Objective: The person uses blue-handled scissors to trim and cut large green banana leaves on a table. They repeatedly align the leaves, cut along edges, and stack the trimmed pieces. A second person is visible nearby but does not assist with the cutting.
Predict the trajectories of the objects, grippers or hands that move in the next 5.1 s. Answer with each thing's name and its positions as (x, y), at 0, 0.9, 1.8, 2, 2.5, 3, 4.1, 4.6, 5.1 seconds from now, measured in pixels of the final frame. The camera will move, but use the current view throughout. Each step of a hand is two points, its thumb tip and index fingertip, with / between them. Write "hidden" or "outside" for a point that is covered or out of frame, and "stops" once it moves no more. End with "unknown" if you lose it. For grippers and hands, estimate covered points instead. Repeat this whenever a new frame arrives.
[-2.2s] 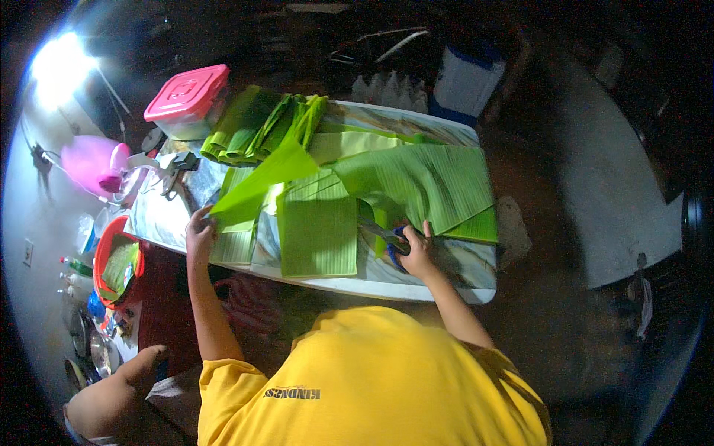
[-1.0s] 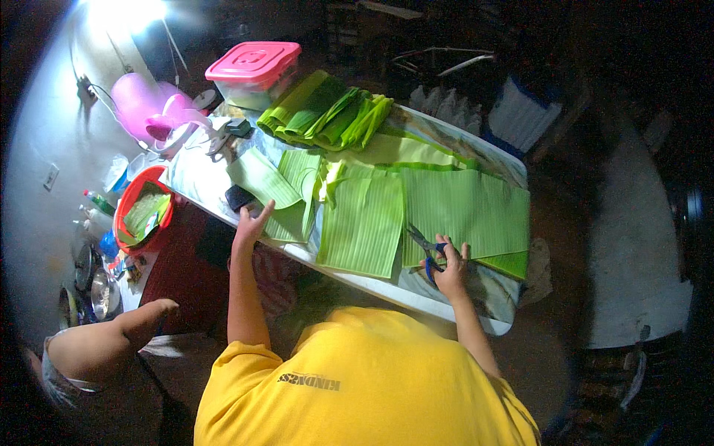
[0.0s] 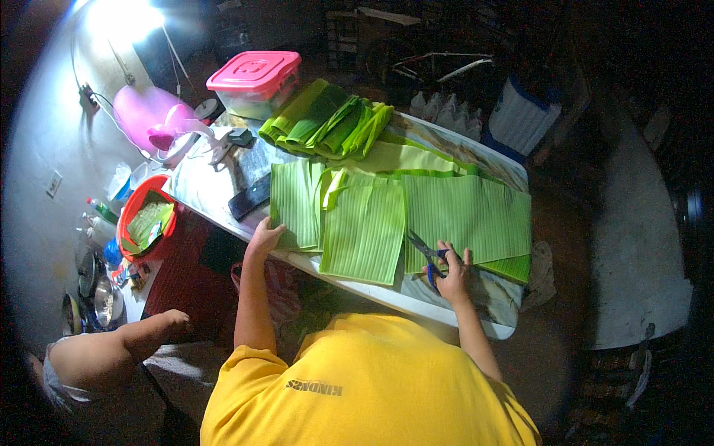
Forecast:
blue-handled scissors: (430, 255) (440, 257) (470, 272) (462, 297) (466, 307) (474, 306) (464, 225) (464, 227) (476, 308)
stack of square banana leaf pieces: (363, 229) (363, 229) (363, 229) (365, 227) (348, 225) (446, 182) (422, 217) (419, 215) (427, 217)
large pale green banana leaf: (467, 220) (467, 220) (467, 220) (467, 220) (467, 220) (467, 220) (498, 221) (500, 222) (504, 232)
left hand: (284, 223)/(279, 216) (285, 334)/(285, 333) (362, 270)/(355, 266) (345, 245)/(324, 228) (336, 239)/(333, 224) (427, 209)/(424, 191) (395, 244)/(388, 219) (406, 244)/(407, 240) (400, 247)/(396, 233)
right hand: (426, 269)/(442, 244) (435, 270)/(447, 245) (468, 277)/(456, 275) (462, 301)/(448, 306) (458, 316)/(451, 315) (469, 312)/(461, 314) (463, 240)/(472, 237) (460, 241)/(470, 234) (484, 303)/(461, 324)

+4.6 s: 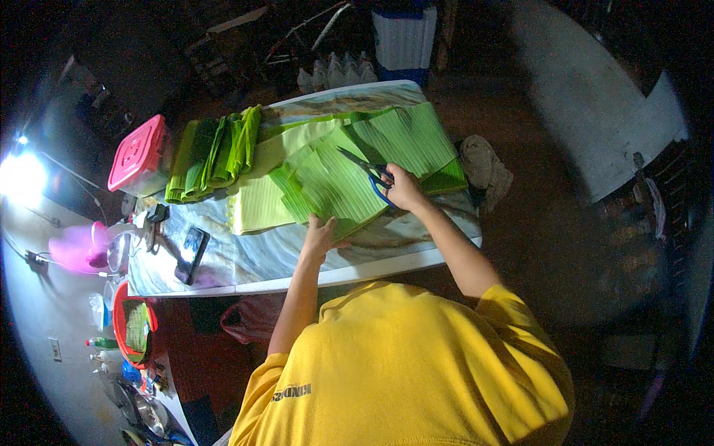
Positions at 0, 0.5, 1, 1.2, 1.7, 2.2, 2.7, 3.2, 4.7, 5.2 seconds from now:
blue-handled scissors: (371, 172) (423, 241) (408, 242) (406, 246) (385, 229) (401, 203) (388, 132) (346, 265) (411, 262) (410, 261)
stack of square banana leaf pieces: (328, 186) (334, 185) (328, 190) (326, 193) (311, 212) (294, 221) (331, 208) (327, 204) (332, 209) (332, 212)
large pale green banana leaf: (399, 147) (398, 156) (398, 156) (398, 156) (399, 179) (392, 167) (378, 96) (357, 198) (367, 193) (366, 193)
left hand: (332, 218)/(333, 214) (325, 225)/(317, 214) (321, 235)/(314, 223) (318, 240)/(311, 224) (297, 261)/(296, 249) (277, 267)/(275, 250) (318, 254)/(314, 237) (331, 260)/(334, 240) (323, 250)/(322, 243) (328, 255)/(325, 244)
right hand: (376, 187)/(382, 174) (427, 232)/(419, 262) (407, 235)/(407, 263) (406, 246)/(406, 266) (403, 235)/(391, 207) (409, 198)/(406, 187) (394, 143)/(393, 124) (361, 251)/(352, 248) (404, 265)/(412, 280) (404, 264)/(411, 283)

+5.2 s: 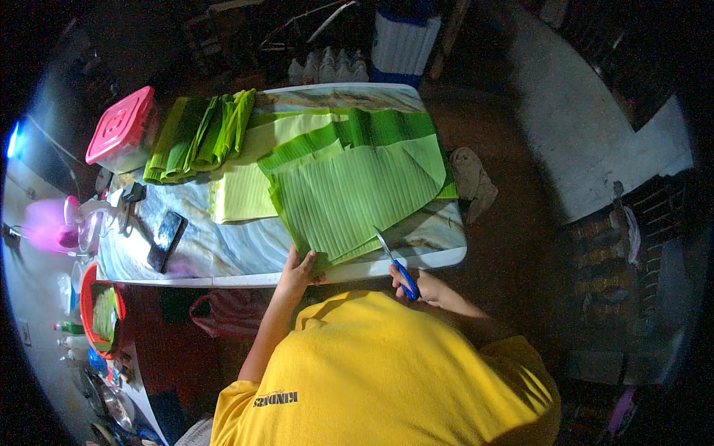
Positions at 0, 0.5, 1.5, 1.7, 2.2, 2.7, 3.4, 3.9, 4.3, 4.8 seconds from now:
blue-handled scissors: (396, 265) (398, 265) (391, 209) (439, 143) (336, 227) (321, 270) (393, 261) (393, 259) (402, 207) (430, 140)
large pale green banana leaf: (360, 193) (360, 194) (395, 171) (403, 140) (358, 178) (332, 203) (333, 206) stops
right hand: (391, 268)/(394, 287) (395, 268)/(395, 285) (408, 198)/(402, 193) (442, 143)/(444, 129) (356, 215)/(351, 210) (336, 262)/(331, 254) (385, 270)/(391, 280) (386, 269)/(390, 277) (389, 228)/(403, 218) (431, 138)/(431, 141)

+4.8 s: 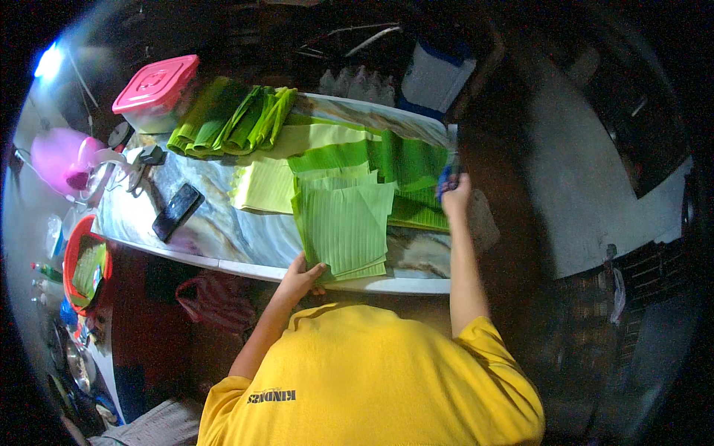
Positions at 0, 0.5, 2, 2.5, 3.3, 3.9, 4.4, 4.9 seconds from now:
blue-handled scissors: (451, 175) (310, 237) (368, 264) (334, 284) (358, 261) (365, 216) (350, 211) (411, 173)
stack of square banana leaf pieces: (341, 224) (339, 216) (318, 222) (321, 221) (322, 222) (322, 222) (317, 225) (315, 228)
large pale green banana leaf: (355, 221) (358, 213) (326, 222) (317, 225) (321, 222) (330, 219) (326, 219) (356, 189)
left hand: (324, 262)/(319, 252) (320, 260)/(318, 249) (275, 265)/(263, 243) (293, 270)/(275, 244) (283, 264)/(276, 250) (286, 240)/(289, 224) (269, 248)/(268, 227) (269, 252)/(267, 242)
right hand: (452, 174)/(451, 176) (306, 244)/(309, 224) (368, 281)/(375, 269) (358, 274)/(357, 272) (360, 271)/(366, 258) (357, 236)/(369, 220) (351, 231)/(363, 216) (394, 179)/(411, 178)

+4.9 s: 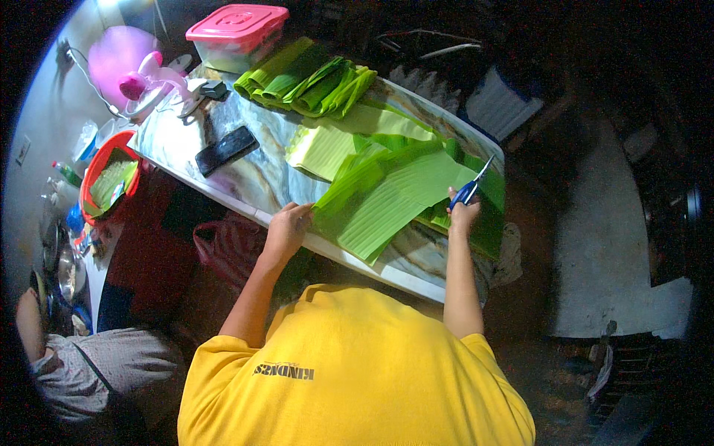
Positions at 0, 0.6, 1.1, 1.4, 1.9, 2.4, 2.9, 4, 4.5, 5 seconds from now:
blue-handled scissors: (469, 187) (399, 242) (399, 216) (379, 222) (441, 245) (452, 254) stops
stack of square banana leaf pieces: (363, 209) (363, 210) (366, 202) (322, 210) (324, 211) (297, 224) (389, 147) (390, 193) (393, 190) (360, 201)
large pale green banana leaf: (418, 184) (429, 178) (430, 171) stops
left hand: (310, 217)/(311, 207) (316, 225)/(309, 202) (335, 216)/(332, 194) (288, 236)/(287, 198) (307, 231)/(298, 204) (286, 264)/(271, 236) (338, 208)/(327, 174) (354, 235)/(350, 209) (363, 224)/(362, 225) (322, 228)/(317, 232)
right hand: (448, 188)/(463, 192) (390, 258)/(399, 255) (379, 235)/(392, 227) (365, 238)/(375, 234) (444, 257)/(452, 248) (327, 239)/(338, 233) (393, 211)/(408, 189) (393, 240)/(399, 233) (386, 220)/(383, 217) (408, 263)/(411, 252)

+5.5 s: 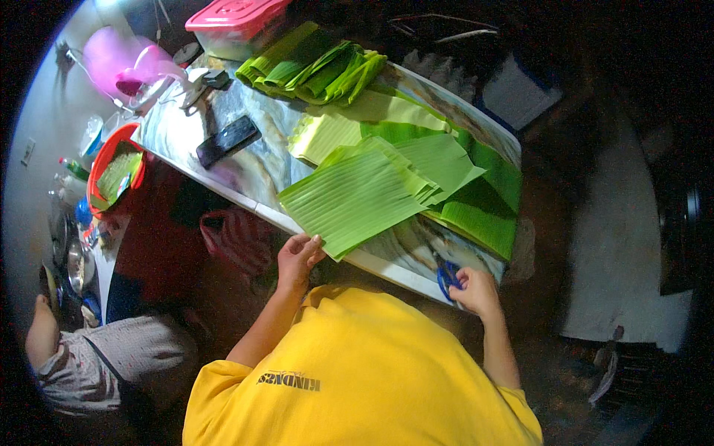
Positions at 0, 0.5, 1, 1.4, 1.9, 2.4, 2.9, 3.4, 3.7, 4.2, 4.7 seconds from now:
blue-handled scissors: (445, 273) (391, 294) (392, 295) (374, 288) (376, 290) (371, 288) (367, 286) (363, 283) (357, 279) (356, 275) (351, 273)
left hand: (316, 237)/(314, 237) (327, 249)/(319, 241) (329, 248)/(320, 240) (330, 249)/(322, 241) (331, 249)/(322, 242) (327, 250)/(320, 243) (328, 252)/(323, 245) (327, 252)/(323, 246) (328, 252)/(320, 247) (322, 247)/(321, 249) (326, 247)/(326, 257)
right hand: (452, 293)/(458, 280) (404, 320)/(391, 312) (402, 322)/(389, 314) (385, 307)/(377, 308) (386, 300)/(383, 309) (380, 299)/(379, 308) (374, 287)/(374, 304) (372, 294)/(372, 301) (363, 279)/(368, 296) (360, 280)/(368, 295) (357, 276)/(366, 293)

